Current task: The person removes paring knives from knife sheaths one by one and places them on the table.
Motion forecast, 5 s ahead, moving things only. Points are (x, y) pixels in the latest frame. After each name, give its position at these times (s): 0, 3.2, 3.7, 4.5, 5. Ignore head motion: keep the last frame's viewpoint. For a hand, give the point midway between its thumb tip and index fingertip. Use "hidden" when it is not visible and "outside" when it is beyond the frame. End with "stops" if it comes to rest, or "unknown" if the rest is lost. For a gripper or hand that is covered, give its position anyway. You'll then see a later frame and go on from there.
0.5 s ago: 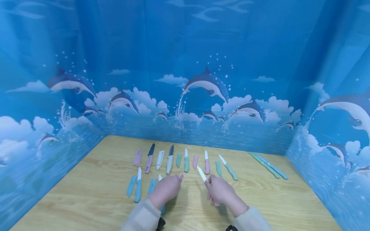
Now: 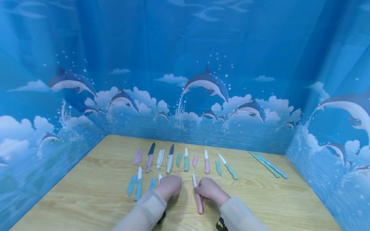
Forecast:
pink paring knife with white blade: (197, 194) (191, 198) stops
pink knife sheath: hidden hidden (172, 192) (175, 184) (175, 184)
green paring knife with white blade: (268, 167) hidden hidden (256, 161) (228, 174)
green knife sheath: (256, 157) (256, 157) (252, 156) (247, 153) (215, 168)

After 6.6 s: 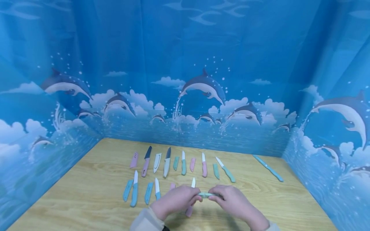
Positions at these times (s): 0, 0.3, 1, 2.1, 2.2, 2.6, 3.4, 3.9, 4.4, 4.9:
green paring knife with white blade: (209, 195) (210, 195) (210, 196) (212, 196) (212, 196) (213, 196) (215, 195) (216, 195) (221, 192) (225, 191)
green knife sheath: (201, 194) (201, 195) (200, 195) (200, 196) (200, 196) (200, 196) (199, 195) (199, 195) (196, 192) (198, 187)
left hand: (198, 203) (198, 203) (199, 203) (201, 203) (201, 203) (201, 203) (199, 202) (199, 202) (194, 198) (198, 192)
right hand: (206, 197) (207, 197) (209, 198) (211, 199) (212, 199) (213, 199) (214, 197) (215, 197) (220, 193) (223, 193)

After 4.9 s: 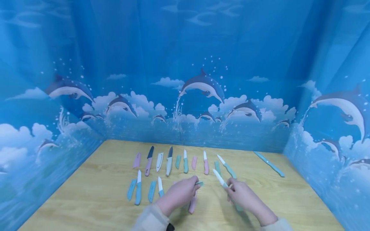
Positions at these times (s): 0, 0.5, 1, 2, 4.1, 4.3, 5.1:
green paring knife with white blade: (226, 187) (224, 197) stops
green knife sheath: (199, 184) (211, 190) (206, 201) (205, 204) hidden (205, 201) (205, 201)
blue paring knife with white blade: (271, 165) (271, 165) (271, 165) (271, 165) hidden hidden (224, 179)
blue knife sheath: (261, 157) (261, 157) (261, 157) (261, 157) hidden hidden (209, 175)
left hand: (199, 189) (208, 195) (206, 193) (203, 191) unknown
right hand: (224, 189) (222, 196) (222, 196) (239, 168) unknown

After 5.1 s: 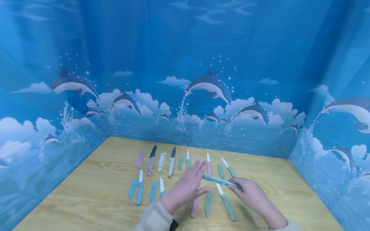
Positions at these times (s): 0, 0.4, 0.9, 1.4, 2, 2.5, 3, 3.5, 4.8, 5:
blue paring knife with white blade: (229, 184) (226, 191) (223, 194) (221, 195) (221, 194) (221, 195) (221, 194) (222, 194) (224, 193) (225, 193)
blue knife sheath: (214, 180) (215, 189) (213, 194) (211, 194) (210, 194) (210, 193) (210, 192) stops
left hand: (210, 177) (218, 192) (213, 200) (211, 200) (210, 199) (210, 198) (210, 198) (209, 198) stops
right hand: (227, 186) (222, 193) (218, 195) (218, 197) (218, 196) (219, 196) (220, 196) (221, 195) (224, 194) (225, 194)

